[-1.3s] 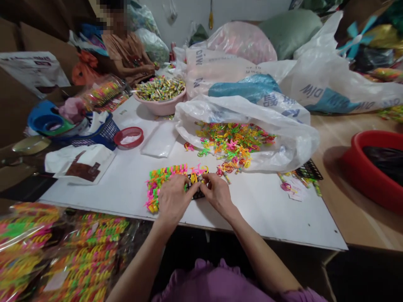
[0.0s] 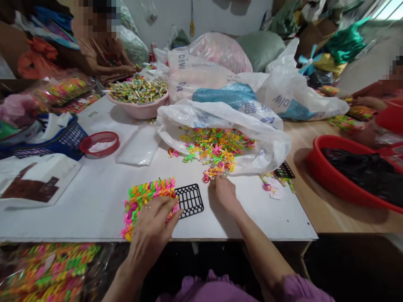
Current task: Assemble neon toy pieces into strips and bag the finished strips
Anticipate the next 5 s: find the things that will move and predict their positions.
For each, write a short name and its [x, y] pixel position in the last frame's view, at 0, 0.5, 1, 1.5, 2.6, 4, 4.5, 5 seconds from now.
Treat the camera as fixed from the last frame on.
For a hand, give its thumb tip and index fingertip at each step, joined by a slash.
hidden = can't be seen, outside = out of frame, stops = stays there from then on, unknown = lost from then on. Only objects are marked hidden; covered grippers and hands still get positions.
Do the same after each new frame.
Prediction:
black plastic rack with rows of neon toys: [162, 206] [159, 206] [157, 208] [159, 211] [151, 208] [143, 209] [139, 210] [151, 210]
red and yellow toy bicycle: [210, 175] [188, 189] [175, 183] [173, 184] [165, 182] hidden hidden hidden
green and pink toy bicycle: hidden hidden hidden hidden hidden [200, 188] [167, 203] [173, 211]
left hand: [178, 208]/[178, 199] [174, 190]/[178, 186] [178, 190]/[180, 188] [174, 196]/[179, 195] [166, 191]/[167, 193] [149, 208]/[152, 200] [162, 216]/[166, 210] [172, 223]/[167, 210]
right hand: [213, 185]/[213, 183] [185, 194]/[183, 193] [179, 197]/[174, 192] [195, 158]/[190, 155] [195, 146]/[193, 147] [201, 193]/[201, 191] [167, 214]/[167, 214] [171, 222]/[173, 218]

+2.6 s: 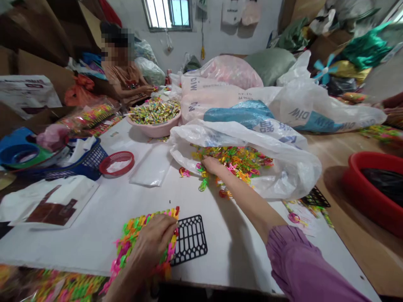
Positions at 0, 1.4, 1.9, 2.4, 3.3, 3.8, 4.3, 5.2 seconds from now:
black plastic rack with rows of neon toys: [159, 247] [150, 251] [146, 248] [159, 245] [153, 242] [159, 244] [154, 250] [150, 252]
green and pink toy bicycle: hidden [214, 219] [177, 238] [184, 249] [174, 236] [181, 241] [176, 246] hidden
bright green toy bicycle: hidden hidden hidden hidden hidden hidden [205, 170] [190, 214]
left hand: [175, 225]/[177, 226] [157, 250]/[161, 239] [170, 259]/[175, 250] [182, 269]/[177, 249] [177, 256]/[180, 246] [170, 267]/[183, 255] [166, 276]/[180, 258] [169, 223]/[173, 221]
right hand: [207, 166]/[204, 167] [215, 226]/[214, 223] [177, 253]/[177, 252] [181, 261]/[183, 255] [181, 250]/[179, 249] [199, 220]/[193, 218] [208, 182]/[206, 183] [182, 226]/[181, 225]

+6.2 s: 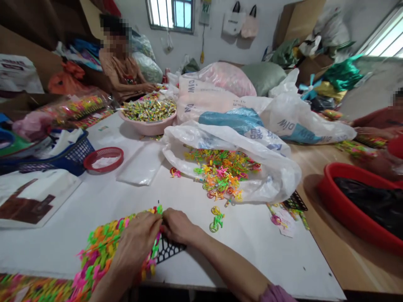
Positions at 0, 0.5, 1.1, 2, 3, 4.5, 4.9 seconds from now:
orange toy bicycle: hidden [185, 199] [182, 211] hidden hidden hidden hidden
lime and yellow toy bicycle: hidden [176, 194] [176, 194] [176, 194] [173, 192] [165, 210] [156, 208]
left hand: [160, 221]/[162, 222] [161, 226]/[165, 225] [161, 216]/[162, 215] [152, 258]/[157, 244] [162, 230]/[163, 221] [165, 227]/[173, 226] [161, 220]/[165, 222]
right hand: [164, 228]/[163, 223] [193, 206]/[190, 206] [187, 216]/[190, 216] unknown

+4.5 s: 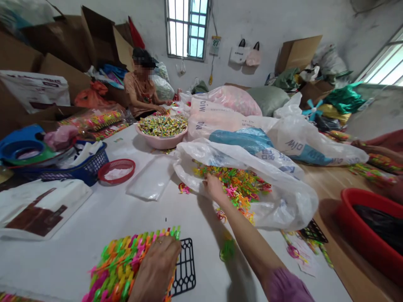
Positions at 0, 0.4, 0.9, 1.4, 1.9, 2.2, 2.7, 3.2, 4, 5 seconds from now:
black plastic rack with rows of neon toys: [142, 268] [135, 276] [135, 283] [133, 288] [130, 282] [132, 277] [131, 285] [135, 291] [135, 286] [139, 282]
lime and yellow toy bicycle: [176, 232] [168, 229] hidden hidden hidden hidden hidden hidden hidden hidden
green toy bicycle with yellow wheels: hidden [206, 201] [203, 210] [190, 265] [171, 264] [168, 265] [169, 268] [170, 282] hidden hidden
yellow toy bicycle: hidden [190, 223] [190, 223] [190, 223] [190, 223] [190, 223] [190, 223] [194, 229] [201, 239] [189, 228]
left hand: [175, 252]/[183, 252] [172, 244]/[175, 246] [171, 247]/[172, 250] [166, 262]/[168, 251] [177, 292]/[179, 285] [169, 295]/[175, 285] [171, 301]/[175, 287] outside/[157, 291] [172, 290]/[169, 290] [173, 245]/[177, 241]
right hand: [206, 186]/[205, 184] [212, 209]/[210, 204] [207, 222]/[207, 220] [183, 282]/[181, 276] [172, 287]/[170, 285] [173, 284]/[171, 286] [170, 289]/[171, 286] [182, 218]/[185, 214] [208, 243]/[210, 238] [192, 240]/[194, 240]

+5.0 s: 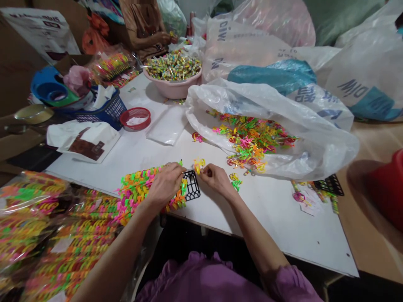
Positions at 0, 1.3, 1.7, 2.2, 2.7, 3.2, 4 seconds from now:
yellow toy bicycle: [199, 166] [188, 167] [190, 171] [188, 166] hidden hidden hidden
neon green toy bicycle: hidden hidden hidden [208, 166] [209, 184] [197, 187] [191, 187]
left hand: [183, 173]/[188, 172] [193, 173]/[193, 173] [194, 179]/[196, 179] [194, 175]/[195, 176] [190, 166]/[191, 167] [196, 182]/[195, 174] [189, 201]/[194, 197]
right hand: [201, 174]/[203, 175] [193, 179]/[190, 174] [235, 153]/[232, 154] [213, 175]/[215, 172] [197, 189]/[198, 189] [198, 194]/[194, 191] [246, 164]/[241, 161]

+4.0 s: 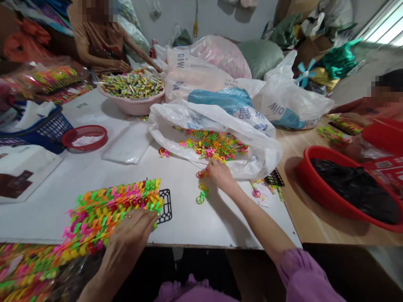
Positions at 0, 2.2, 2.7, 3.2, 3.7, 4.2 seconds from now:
black plastic rack with rows of neon toys: [120, 214] [131, 218] [110, 235] [113, 228] [115, 220] [118, 221]
right hand: [212, 173]/[208, 171] [145, 188]/[137, 186] [164, 199]/[160, 198] [172, 186]/[165, 178] [161, 201]/[160, 199] [214, 177]/[217, 179]

